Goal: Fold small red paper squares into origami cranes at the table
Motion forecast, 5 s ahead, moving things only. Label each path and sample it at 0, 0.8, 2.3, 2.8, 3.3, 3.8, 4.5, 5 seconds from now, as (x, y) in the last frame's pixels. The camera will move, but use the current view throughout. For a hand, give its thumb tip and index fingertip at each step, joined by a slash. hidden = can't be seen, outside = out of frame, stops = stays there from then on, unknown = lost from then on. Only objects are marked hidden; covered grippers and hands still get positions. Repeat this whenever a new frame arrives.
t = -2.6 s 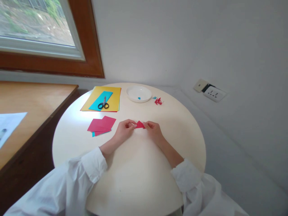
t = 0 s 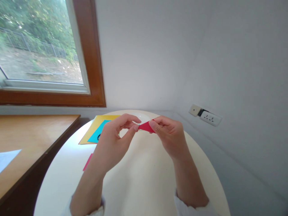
partly folded red origami paper: (147, 127) (148, 125) (149, 122) (149, 122) (149, 122) (150, 121) (148, 125) (148, 129)
left hand: (140, 126)/(140, 124) (137, 130)/(144, 124) (137, 123)/(140, 124) (137, 123)/(140, 125) (138, 122)/(140, 123) (138, 124)/(141, 125) (138, 125)/(137, 134) (140, 134)/(137, 144)
right hand: (149, 121)/(148, 129) (149, 118)/(147, 126) (142, 126)/(143, 117) (146, 125)/(143, 122) (142, 121)/(142, 120) (146, 120)/(145, 120) (146, 123)/(146, 124) (146, 128)/(146, 130)

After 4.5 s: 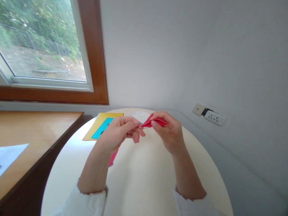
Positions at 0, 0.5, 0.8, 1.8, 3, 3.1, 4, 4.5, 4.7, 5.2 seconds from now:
partly folded red origami paper: (153, 122) (153, 126) (154, 127) (154, 128) (153, 128) (154, 128) (155, 129) (157, 126) (159, 123) (160, 120)
left hand: (143, 122)/(141, 131) (145, 131)/(142, 141) (144, 135)/(142, 143) (143, 137)/(142, 143) (145, 137)/(141, 144) (145, 138)/(141, 143) (148, 140)/(144, 146) (148, 137)/(144, 143) (150, 129)/(144, 128) (147, 124)/(148, 125)
right hand: (151, 120)/(151, 121) (151, 125)/(150, 128) (151, 126)/(150, 128) (150, 129)/(151, 130) (149, 129)/(150, 132) (149, 128)/(150, 131) (147, 131)/(152, 132) (152, 124)/(156, 128) (155, 121)/(157, 123) (155, 120)/(157, 122)

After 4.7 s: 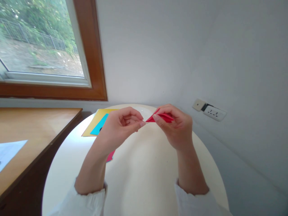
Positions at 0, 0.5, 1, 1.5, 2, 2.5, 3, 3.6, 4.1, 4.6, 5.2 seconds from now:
left hand: (148, 123)/(142, 122) (145, 119)/(147, 119) (144, 117)/(146, 118) (143, 115)/(141, 116) (150, 118)/(147, 118) (149, 117)/(146, 118) (148, 115)/(141, 119) (154, 114)/(141, 115) (153, 116)/(143, 115) stops

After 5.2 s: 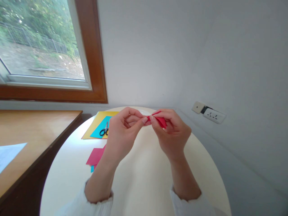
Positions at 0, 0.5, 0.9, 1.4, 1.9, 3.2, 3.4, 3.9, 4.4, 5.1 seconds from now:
partly folded red origami paper: (155, 118) (156, 118) (156, 118) (155, 118) (153, 117) (148, 116) (146, 116) (144, 114) (142, 113) (137, 117)
left hand: (151, 119)/(143, 120) (152, 117)/(143, 119) (147, 118)/(141, 115) (152, 119)/(140, 117) (152, 119)/(140, 117) (146, 117)/(139, 116) (144, 117)/(138, 116) (139, 116)/(134, 115) (142, 116)/(137, 106) (140, 117)/(140, 116)
right hand: (152, 117)/(153, 119) (153, 117)/(152, 119) (153, 117)/(152, 118) (152, 117)/(151, 119) (151, 117)/(150, 118) (147, 120)/(147, 117) (145, 120)/(145, 117) (148, 117)/(143, 113) (148, 117)/(141, 113) (143, 119)/(140, 114)

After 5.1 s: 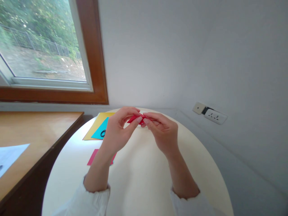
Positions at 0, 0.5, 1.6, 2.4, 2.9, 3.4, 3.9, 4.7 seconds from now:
right hand: (144, 120)/(141, 115) (146, 120)/(141, 119) (145, 121)/(144, 121) (146, 121)/(146, 122) (146, 122)/(146, 123) (145, 122)/(145, 123) (145, 121)/(145, 122) (148, 118)/(145, 120)

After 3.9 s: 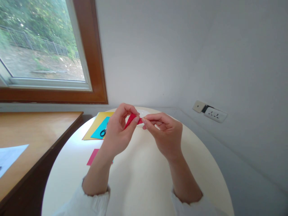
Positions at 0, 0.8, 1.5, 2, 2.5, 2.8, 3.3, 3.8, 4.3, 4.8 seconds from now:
partly folded red origami paper: (133, 119) (133, 118) (133, 117) (133, 117) (133, 117) (133, 116) (133, 116) (134, 116) (140, 113) (142, 112)
right hand: (143, 120)/(143, 121) (146, 117)/(144, 119) (146, 117)/(144, 119) (149, 115)/(145, 118) (145, 117)/(144, 119) (146, 116)/(145, 119) (149, 115)/(145, 118) (146, 116)/(144, 120) (151, 114)/(149, 118) (148, 115)/(146, 115)

